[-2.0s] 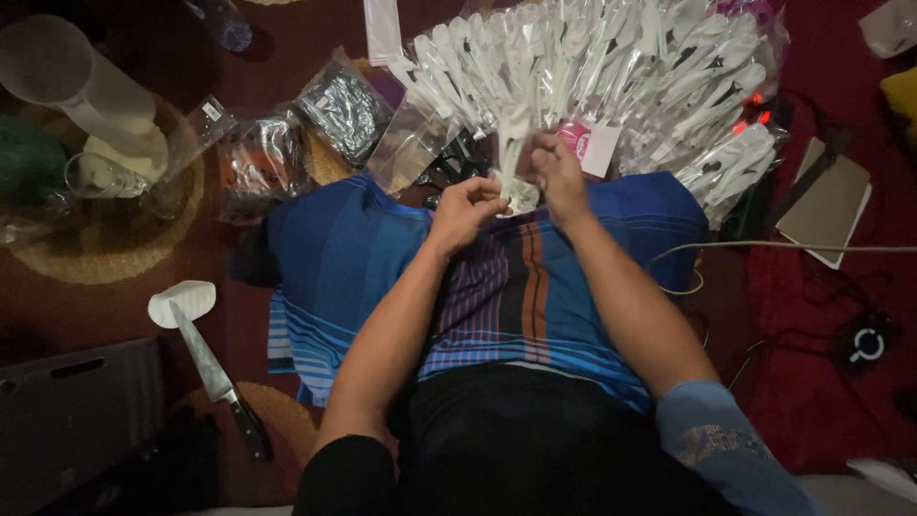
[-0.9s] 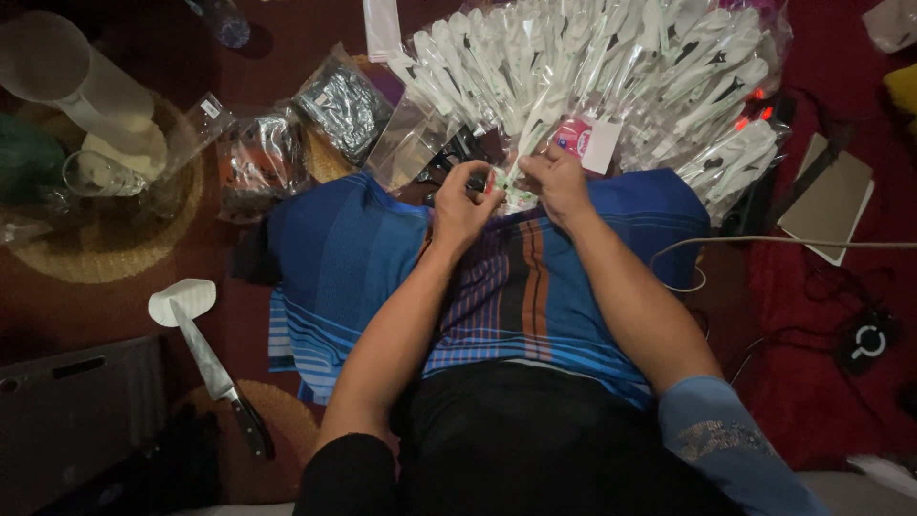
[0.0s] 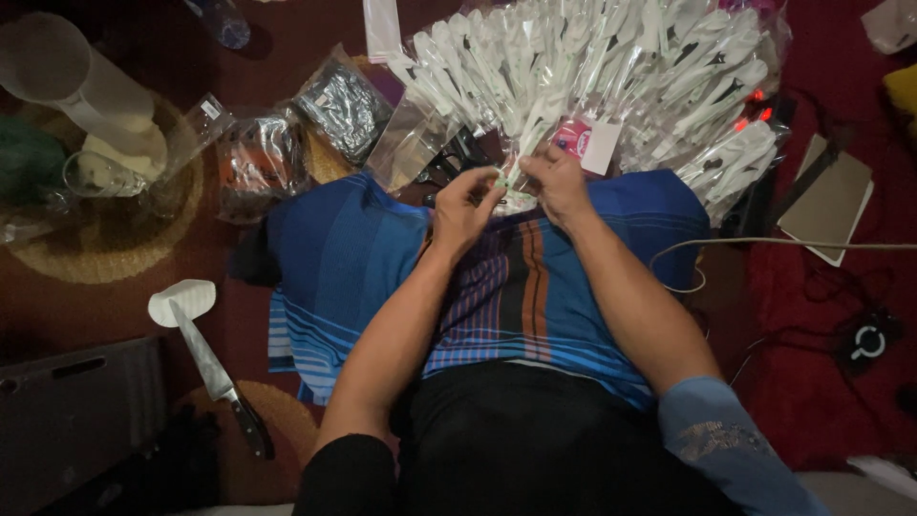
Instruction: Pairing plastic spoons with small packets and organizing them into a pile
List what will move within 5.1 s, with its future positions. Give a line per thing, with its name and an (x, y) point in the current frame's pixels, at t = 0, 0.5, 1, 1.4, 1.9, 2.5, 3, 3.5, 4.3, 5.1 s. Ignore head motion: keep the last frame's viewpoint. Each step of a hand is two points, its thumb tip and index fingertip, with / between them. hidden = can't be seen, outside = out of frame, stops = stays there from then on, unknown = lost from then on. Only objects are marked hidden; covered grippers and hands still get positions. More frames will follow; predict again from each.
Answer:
white spoon in clear plastic sleeve: (532, 139) (538, 141) (536, 145) (528, 145) (539, 165) (547, 163) (534, 145) (525, 138) (623, 111) hidden
left hand: (505, 191)/(498, 174) (495, 184)/(490, 180) (493, 183)/(486, 175) (504, 186)/(501, 178) (501, 190)/(503, 182) (499, 187)/(501, 180) (485, 178)/(486, 170) (483, 177)/(482, 171) (510, 209)/(510, 203) (515, 233)/(510, 225)
right hand: (516, 158)/(524, 148) (525, 155)/(531, 146) (531, 153)/(543, 141) (512, 163)/(525, 153) (577, 128)/(583, 119) (591, 118)/(597, 119) (606, 115)/(617, 119) (508, 163)/(515, 158) (615, 123)/(626, 123) (570, 212)/(573, 191)

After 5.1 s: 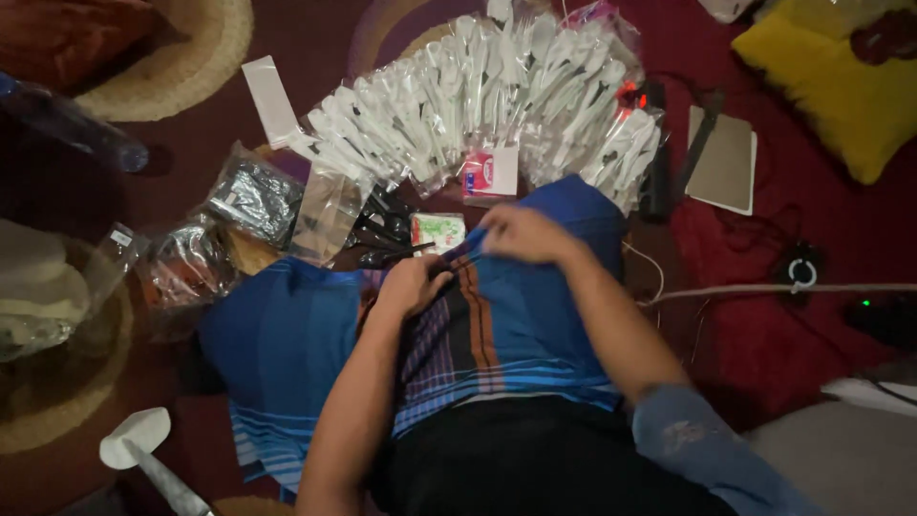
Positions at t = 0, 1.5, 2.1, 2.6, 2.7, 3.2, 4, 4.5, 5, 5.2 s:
left hand: (448, 275)/(443, 268) (451, 285)/(448, 277) (441, 271)/(446, 273) (456, 283)/(458, 286) (458, 287)/(461, 289) (455, 295)/(451, 290) (320, 240)/(311, 235) (317, 239)/(304, 239) (325, 249)/(329, 255) (325, 249)/(324, 249)
right hand: (491, 243)/(488, 223) (459, 262)/(453, 245) (456, 260)/(447, 247) (455, 268)/(450, 251) (445, 283)/(443, 264) (457, 279)/(456, 265) (464, 258)/(458, 245) stops

